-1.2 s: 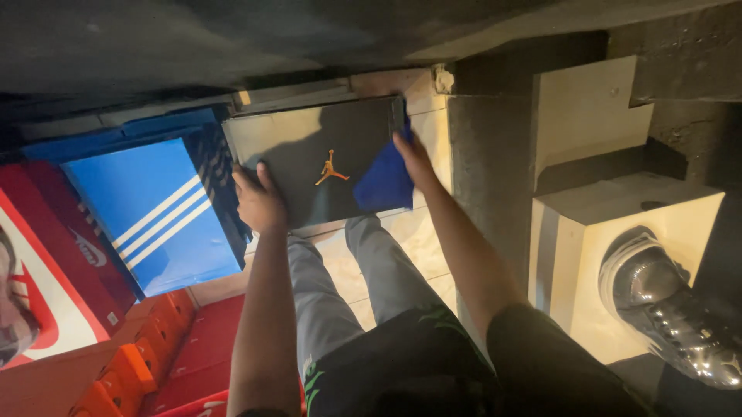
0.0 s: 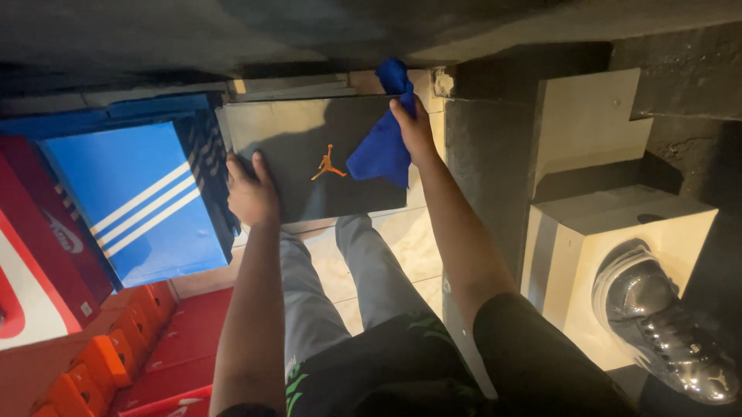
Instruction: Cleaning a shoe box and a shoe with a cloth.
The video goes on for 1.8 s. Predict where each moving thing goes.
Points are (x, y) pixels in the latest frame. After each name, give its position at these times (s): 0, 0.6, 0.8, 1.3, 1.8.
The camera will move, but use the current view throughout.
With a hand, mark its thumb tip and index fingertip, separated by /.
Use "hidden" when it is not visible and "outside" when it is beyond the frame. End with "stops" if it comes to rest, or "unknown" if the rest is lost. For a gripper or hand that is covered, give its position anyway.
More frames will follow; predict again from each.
blue cloth: (384, 139) (358, 132) (349, 133) (295, 136) (308, 137)
right hand: (390, 102)/(403, 94) (336, 134)/(342, 100) (326, 91)/(347, 89) (257, 96)/(267, 105) (267, 98)/(283, 95)

